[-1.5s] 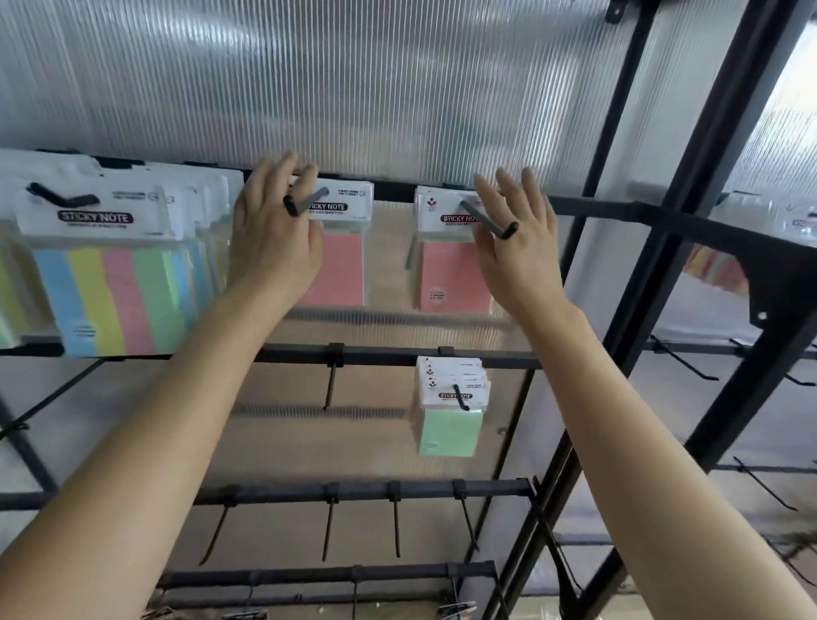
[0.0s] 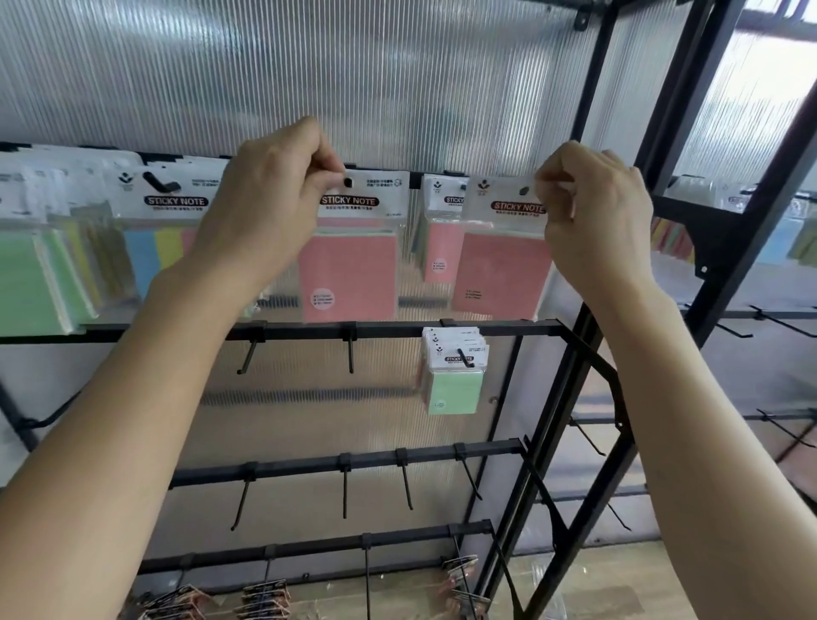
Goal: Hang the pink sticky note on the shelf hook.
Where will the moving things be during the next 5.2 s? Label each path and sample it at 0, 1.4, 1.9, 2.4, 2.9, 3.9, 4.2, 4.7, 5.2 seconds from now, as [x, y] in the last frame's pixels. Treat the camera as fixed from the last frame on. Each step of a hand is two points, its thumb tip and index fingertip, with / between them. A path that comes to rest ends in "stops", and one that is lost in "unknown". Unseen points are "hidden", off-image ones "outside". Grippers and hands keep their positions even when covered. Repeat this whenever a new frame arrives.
pink sticky note pack: [504, 251] [699, 422] outside outside outside outside outside outside outside
pink sticky note pack: [352, 248] [574, 413] [766, 440] outside outside outside outside outside outside
left hand: [336, 165]/[337, 164] [593, 362]/[578, 362] [771, 387]/[771, 393] outside outside outside outside outside outside
right hand: [565, 191]/[544, 187] [742, 378]/[733, 379] outside outside outside outside outside outside outside

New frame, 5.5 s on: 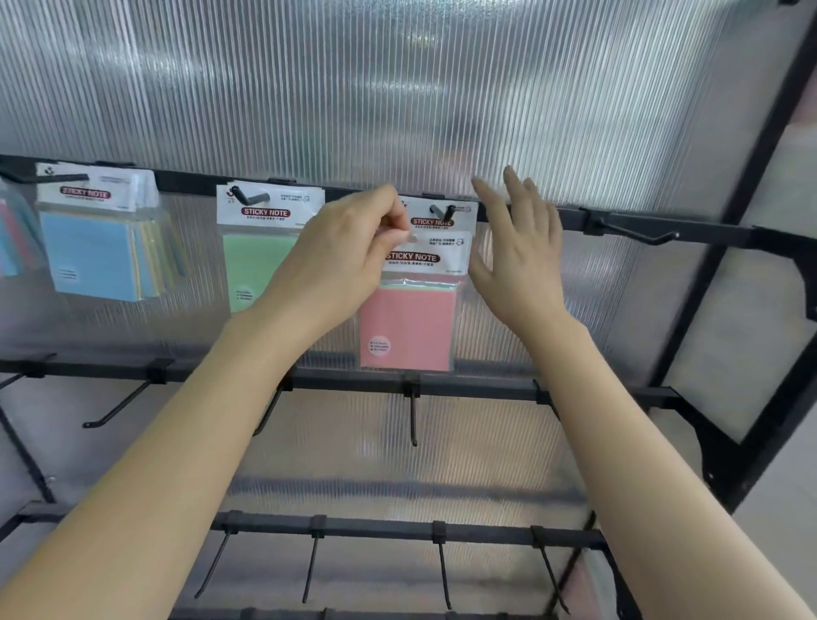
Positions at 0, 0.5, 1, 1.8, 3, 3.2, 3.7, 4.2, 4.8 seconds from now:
pink sticky note pack: [412, 302] [449, 269] [431, 263] stops
left hand: [401, 225]/[401, 230] [442, 190]/[445, 191] [424, 204]/[428, 196] [388, 341]/[385, 285] outside outside unknown
right hand: [471, 244]/[481, 182] [504, 290]/[513, 227] [497, 309]/[503, 252] [446, 390]/[448, 329] outside outside outside outside outside

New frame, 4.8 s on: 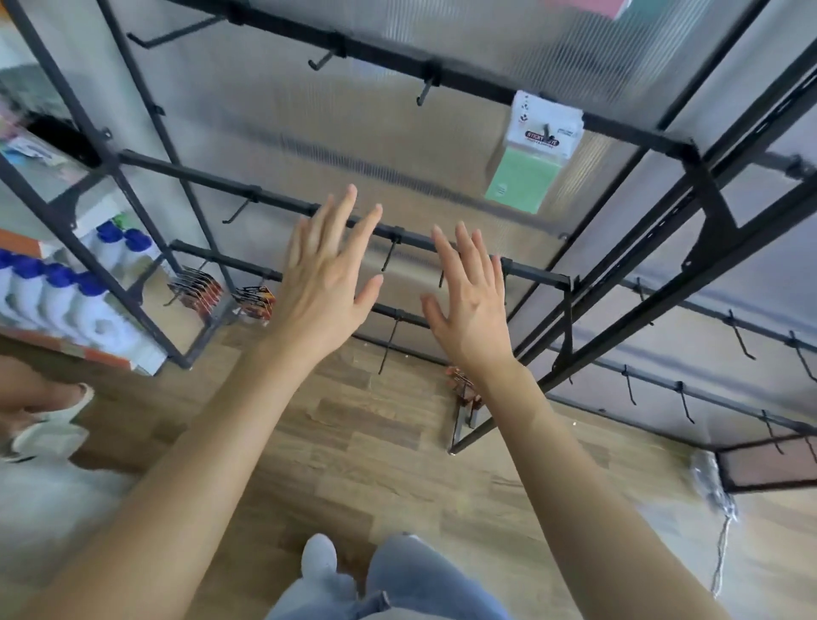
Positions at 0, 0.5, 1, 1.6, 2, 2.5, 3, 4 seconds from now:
pink sticky note pack: [594, 5] [594, 5] [594, 5] outside outside outside [639, 4] [659, 257]
pink sticky note pack: hidden outside outside outside outside outside outside [582, 202]
left hand: [378, 273]/[373, 204] [437, 95]/[436, 4] outside outside outside outside outside [614, 132]/[608, 136]
right hand: [429, 290]/[438, 227] [532, 112]/[578, 21] outside outside outside outside outside [802, 210]/[784, 211]

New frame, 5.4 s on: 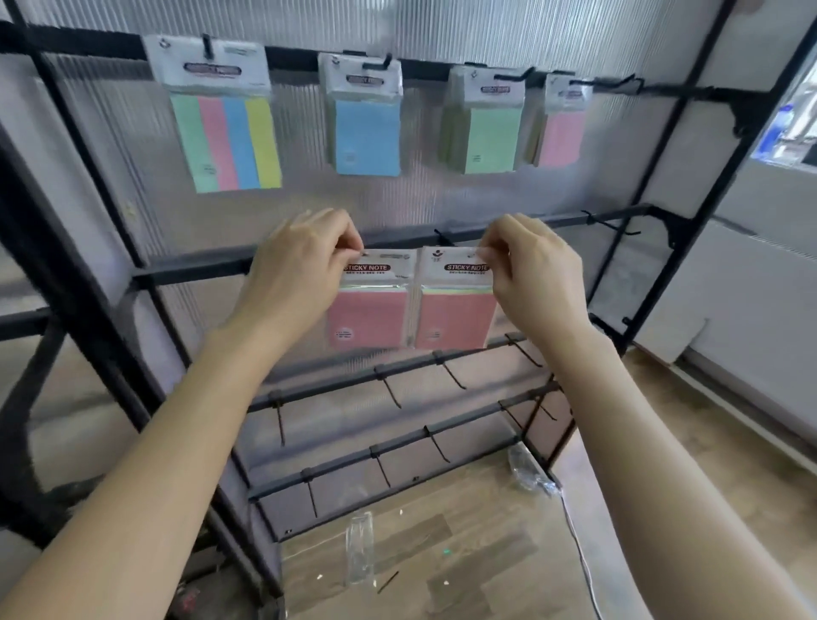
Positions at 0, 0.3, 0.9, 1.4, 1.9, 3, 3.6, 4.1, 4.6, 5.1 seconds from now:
pink sticky note pack: [456, 299] [491, 250] [584, 187] [603, 126] [570, 126] hidden hidden hidden hidden hidden
pink sticky note pack: [370, 299] [423, 250] [528, 204] [561, 192] [562, 190] [613, 126] [578, 124] [573, 125] [577, 127] hidden
left hand: [353, 246]/[353, 252] [407, 199]/[406, 204] [512, 168]/[514, 170] [544, 154]/[544, 156] [544, 153]/[546, 155] [623, 67]/[619, 70] [578, 80]/[577, 75] [566, 91]/[568, 67] [523, 254]/[517, 217] [455, 407]/[428, 374]
right hand: [495, 250]/[491, 253] [527, 204]/[525, 208] [607, 145]/[602, 147] [633, 71]/[623, 76] [591, 75]/[586, 79] [608, 152]/[613, 108] [611, 162]/[617, 120] [599, 182]/[604, 137] [546, 267]/[540, 221] [484, 378]/[460, 340]

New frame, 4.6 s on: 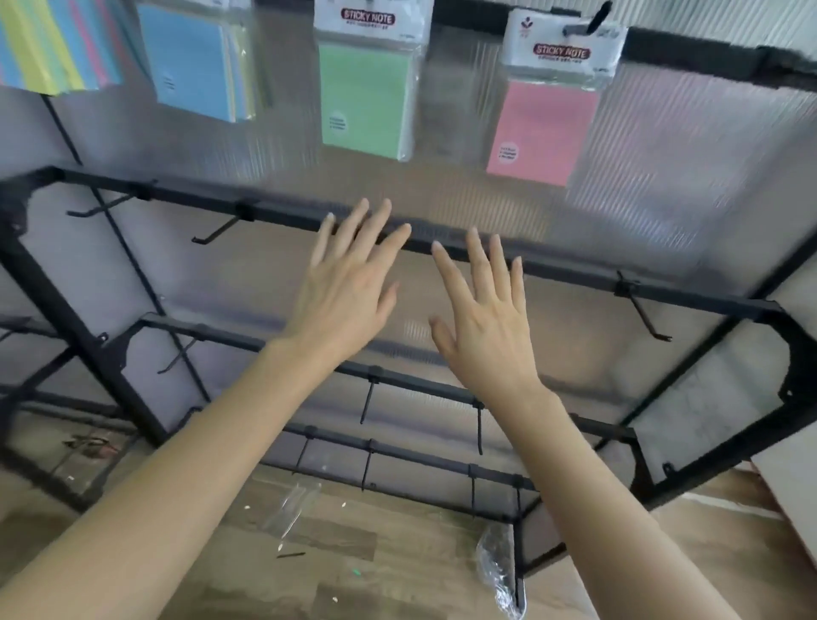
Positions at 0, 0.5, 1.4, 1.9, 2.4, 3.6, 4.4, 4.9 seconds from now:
left hand: [389, 281]/[399, 224] [160, 420]/[157, 365] outside outside outside outside outside outside
right hand: [438, 316]/[441, 243] [256, 411]/[239, 350] outside outside outside outside outside outside

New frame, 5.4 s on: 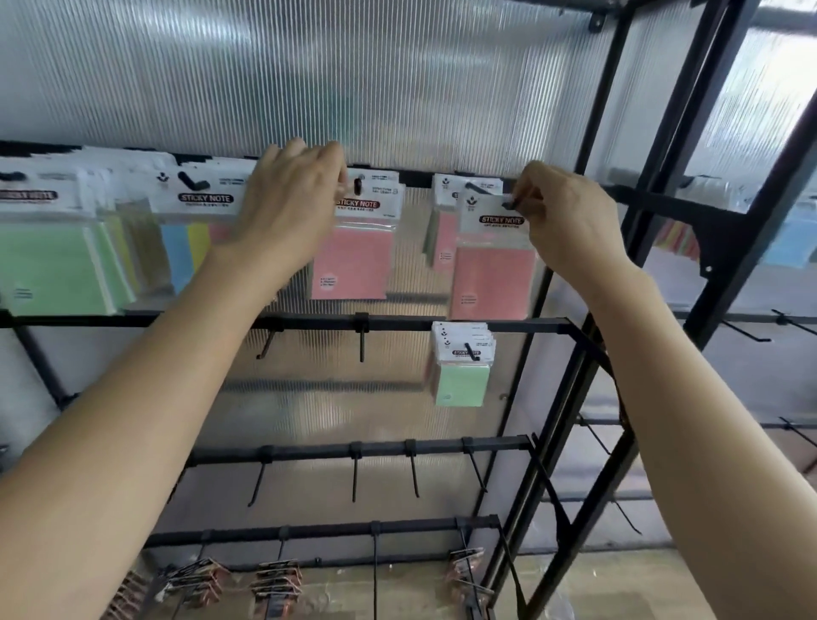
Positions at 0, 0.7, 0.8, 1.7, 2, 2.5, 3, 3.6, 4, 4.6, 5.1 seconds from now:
pink sticky note pack: [494, 256] [494, 303] [492, 328] [731, 466] outside outside outside outside outside outside outside
pink sticky note pack: [355, 242] [359, 300] [370, 328] [626, 431] [778, 446] outside outside outside outside outside outside
left hand: [341, 173]/[336, 169] [356, 220]/[348, 211] [367, 253]/[358, 247] [607, 361]/[600, 362] [742, 380]/[734, 379] outside outside outside outside outside outside
right hand: [528, 192]/[519, 194] [535, 227]/[525, 225] [535, 256]/[530, 256] [772, 407]/[755, 406] outside outside outside outside outside outside outside

